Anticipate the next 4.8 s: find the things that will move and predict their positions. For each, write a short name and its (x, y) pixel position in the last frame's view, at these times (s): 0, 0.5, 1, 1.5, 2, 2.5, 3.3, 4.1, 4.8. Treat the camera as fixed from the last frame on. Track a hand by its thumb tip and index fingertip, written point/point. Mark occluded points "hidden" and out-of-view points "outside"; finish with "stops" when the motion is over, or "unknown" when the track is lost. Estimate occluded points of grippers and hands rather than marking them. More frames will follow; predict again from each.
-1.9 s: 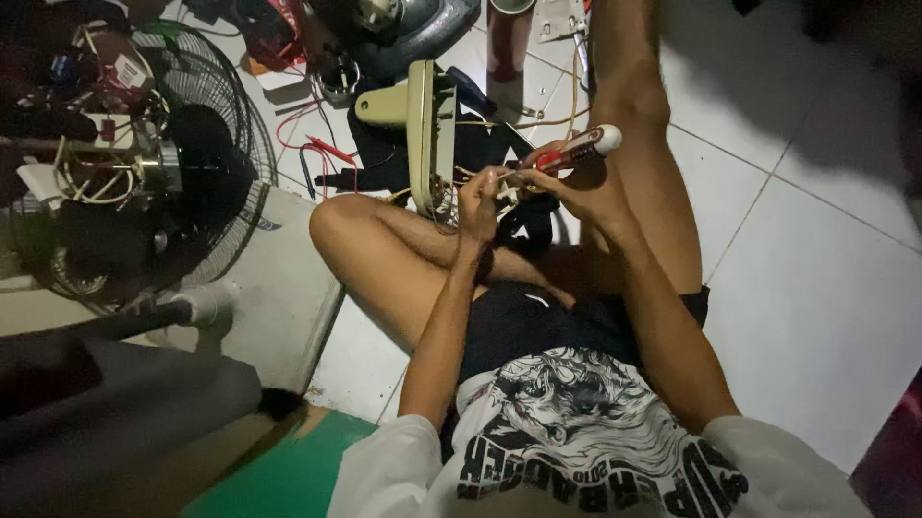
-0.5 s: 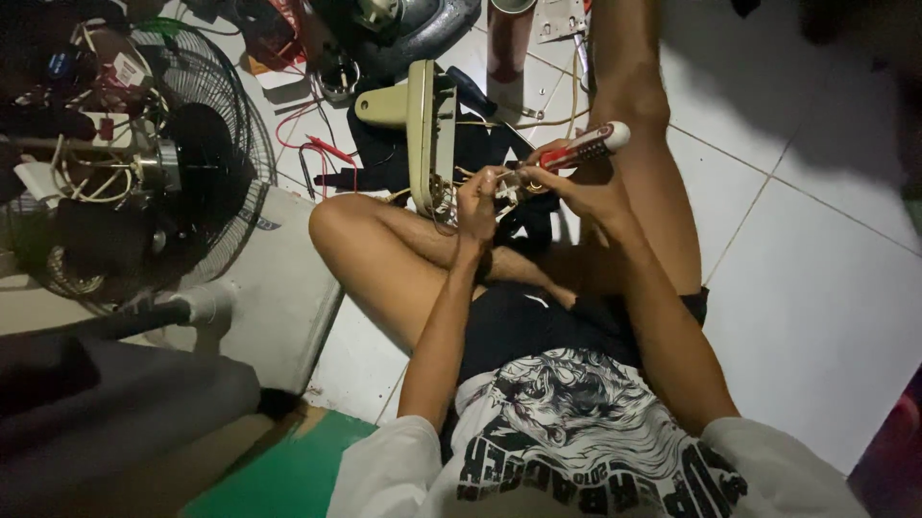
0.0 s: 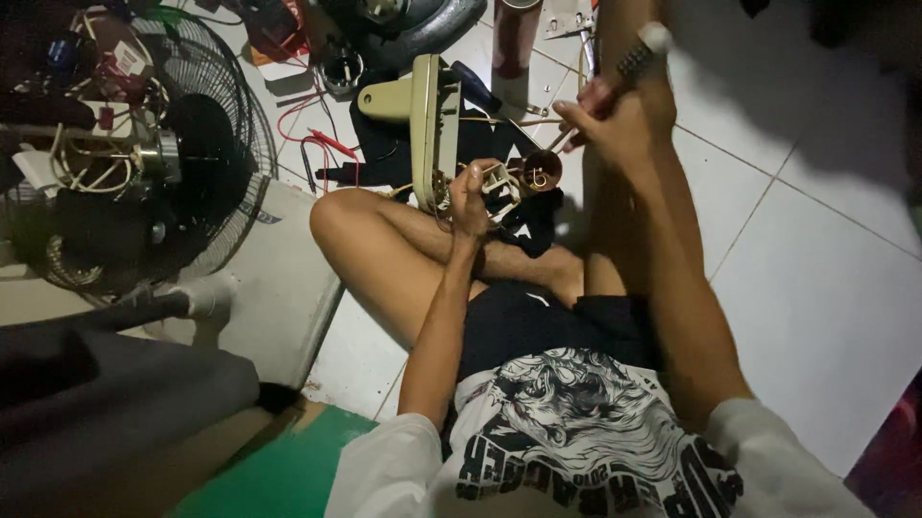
red-handled screwdriver: (608, 89) (554, 70) (544, 64) (559, 73) stops
small beige plastic bracket: (494, 181) (480, 180) (475, 181) (479, 172) (489, 173) (498, 179) (501, 180) stops
black cloth: (539, 220) (539, 220) (539, 220) (540, 231) (541, 242) (544, 188) (535, 187) (531, 192) (533, 184)
left hand: (475, 167)/(501, 169) (460, 176)/(489, 171) (456, 176)/(486, 168) (456, 164)/(489, 159) (468, 166)/(500, 160) (478, 170)/(508, 164) (485, 167)/(513, 164) (495, 167)/(518, 165) (493, 167)/(517, 166)
right hand: (559, 107)/(579, 104) (555, 81)/(560, 91) (571, 67)/(577, 17) (497, 217)/(499, 203) (517, 234)/(513, 231) (523, 178)/(517, 160) (516, 184)/(513, 173) (524, 195)/(515, 179) (520, 185)/(516, 173)

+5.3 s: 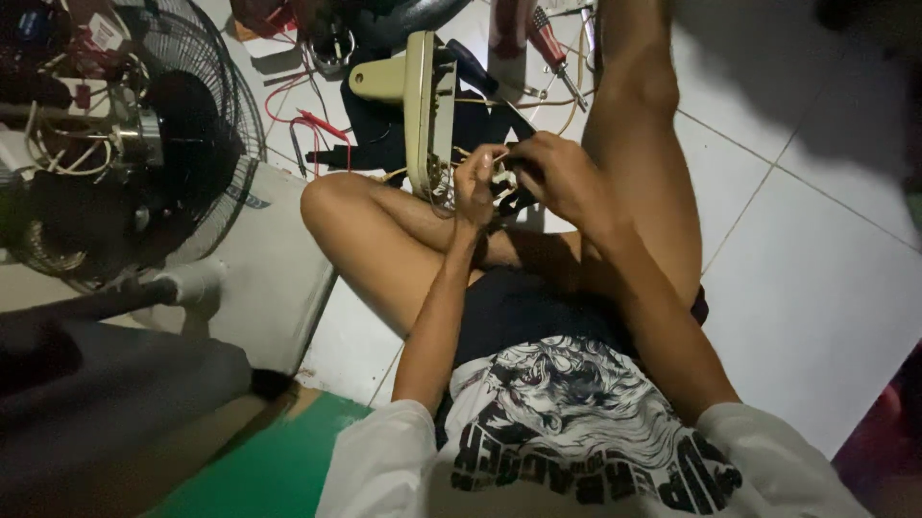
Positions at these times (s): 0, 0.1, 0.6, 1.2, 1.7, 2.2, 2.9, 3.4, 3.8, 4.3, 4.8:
small beige plastic bracket: (500, 171) (501, 176) (492, 176) (494, 172) (483, 175) (479, 176) (481, 179) (488, 174) (494, 150) (500, 128) (487, 143)
black cloth: (524, 176) (527, 176) (519, 184) (523, 172) (508, 186) (509, 191) (513, 182) (521, 177) (520, 185) stops
left hand: (487, 156)/(512, 154) (488, 157)/(512, 155) (476, 162)/(503, 162) (480, 159)/(505, 159) (466, 161)/(491, 161) (463, 165)/(490, 164) (460, 168)/(498, 162) (474, 172)/(503, 153) (457, 149)/(472, 115) (451, 143)/(468, 114) (490, 162)/(479, 116)
right hand: (518, 174)/(511, 161) (514, 169)/(512, 155) (508, 189)/(501, 178) (508, 172)/(505, 159) (505, 196)/(490, 172) (505, 185)/(491, 167) (496, 178)/(500, 161) (502, 174)/(503, 153) (508, 153)/(512, 146) stops

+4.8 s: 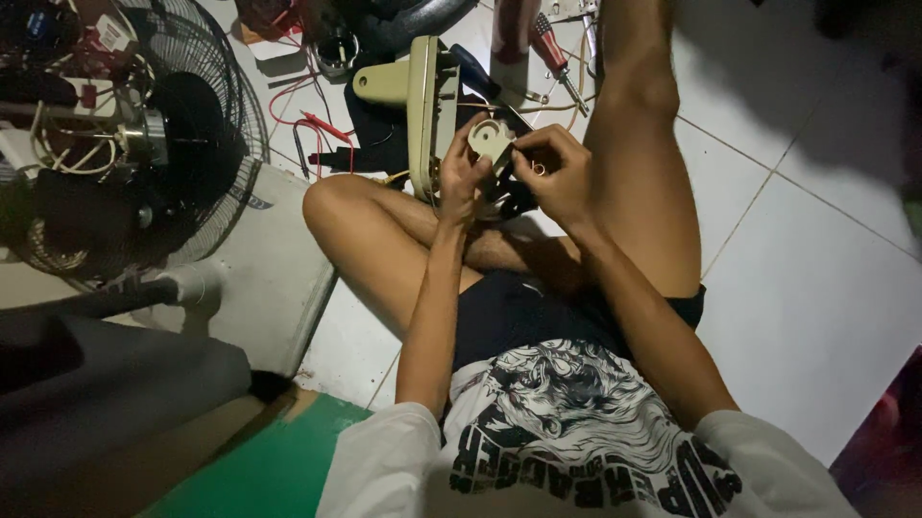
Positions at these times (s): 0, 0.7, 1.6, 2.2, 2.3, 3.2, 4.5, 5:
black cloth: (519, 184) (522, 170) (551, 159) (535, 170) (529, 172) (550, 169) (544, 161) (541, 154)
left hand: (493, 161)/(482, 116) (462, 149)/(480, 130) (436, 145)/(481, 135) (433, 141)/(487, 130) (434, 142)/(486, 131) (450, 141)/(491, 130) (463, 139)/(492, 125) (486, 152)/(490, 149)
right hand: (512, 152)/(519, 145) (532, 147)/(533, 132) (581, 137)/(580, 128) (552, 142)/(548, 130) (547, 147)/(540, 129) (550, 155)/(558, 145) (542, 155)/(552, 134) (549, 133)/(553, 114)

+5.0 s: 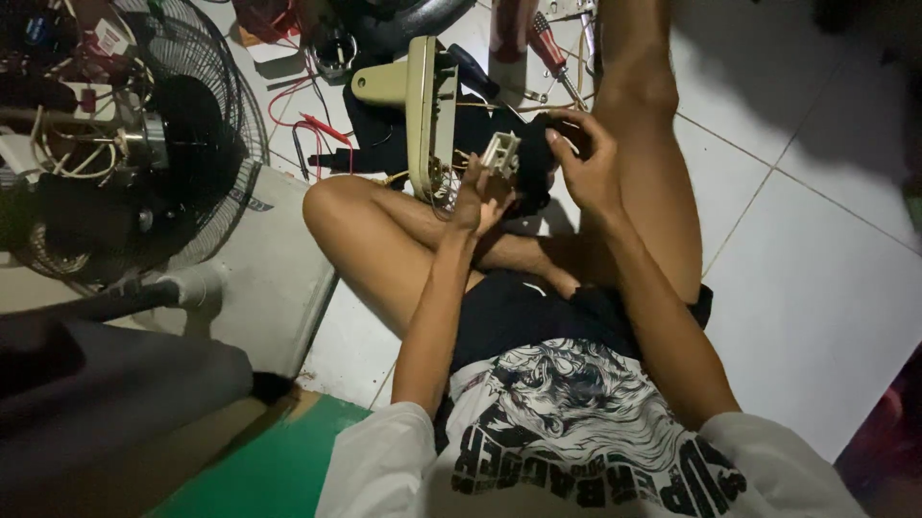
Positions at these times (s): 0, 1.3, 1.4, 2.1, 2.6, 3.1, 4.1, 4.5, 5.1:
small beige plastic bracket: (500, 154) (487, 155) (488, 158) (493, 158) (501, 155) (515, 151) (475, 184) (464, 189) (496, 148)
black cloth: (539, 155) (512, 183) (515, 185) (529, 167) (530, 170) (482, 126) stops
left hand: (484, 153)/(488, 151) (478, 171)/(490, 155) (479, 172)/(491, 157) (488, 172)/(491, 130) (509, 173)/(493, 126) (498, 161)/(494, 146) (486, 175)/(476, 159) (465, 186)/(460, 157) (507, 164)/(486, 135)
right hand: (546, 134)/(551, 114) (479, 183)/(489, 126) (484, 182)/(490, 129) (526, 148)/(530, 144) (513, 169)/(506, 161) (520, 151)/(532, 154) (553, 76)/(560, 70) (543, 126)/(540, 116) (546, 150)/(539, 136)

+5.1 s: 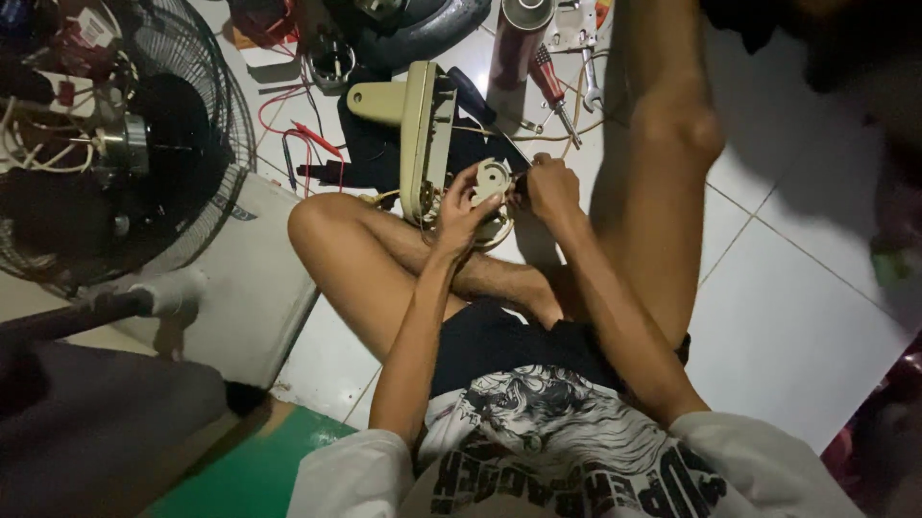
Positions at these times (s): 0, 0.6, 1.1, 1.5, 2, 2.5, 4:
small beige plastic bracket: (491, 181) (480, 189) (493, 194) (510, 197) (509, 190) (510, 187) (489, 185)
left hand: (501, 199)/(482, 166) (493, 203)/(474, 173) (499, 207)/(486, 182) (498, 222)/(504, 167) (511, 203)/(490, 170) (521, 209)/(506, 168) (512, 193)/(500, 189)
right hand: (539, 183)/(534, 167) (555, 190)/(554, 173) (550, 202)/(552, 180) (541, 190)/(546, 180) (528, 198)/(533, 189) (526, 195)/(530, 184) (511, 176)/(499, 181)

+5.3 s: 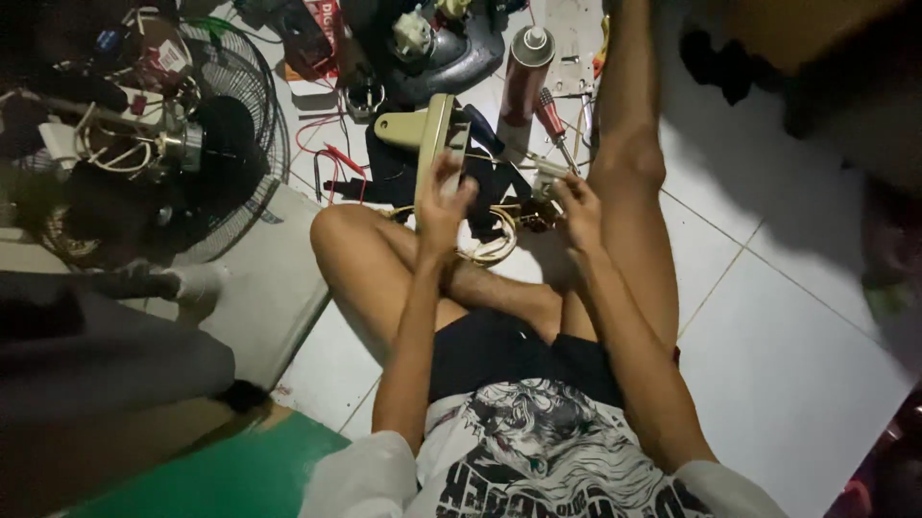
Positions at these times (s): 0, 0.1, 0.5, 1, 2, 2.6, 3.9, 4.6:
small beige plastic bracket: (549, 178) (551, 176) (542, 177) (565, 173) (501, 139) (490, 140) (505, 144) (492, 155)
beige fan base housing with dial: (436, 148) (436, 148) (437, 157) (449, 140) (438, 191) stops
left hand: (476, 183)/(447, 152) (436, 153)/(411, 138) (405, 118)/(401, 138) (402, 109)/(401, 97) (480, 190)/(482, 139) (469, 194)/(481, 139) (476, 188)/(484, 137) (478, 189)/(482, 138)
right hand: (551, 181)/(554, 174) (555, 174)/(555, 170) (549, 181)/(549, 182) (575, 175)/(580, 166) (515, 146)/(502, 116) (508, 143)/(497, 126) (510, 156)/(500, 131) (507, 158)/(489, 129)

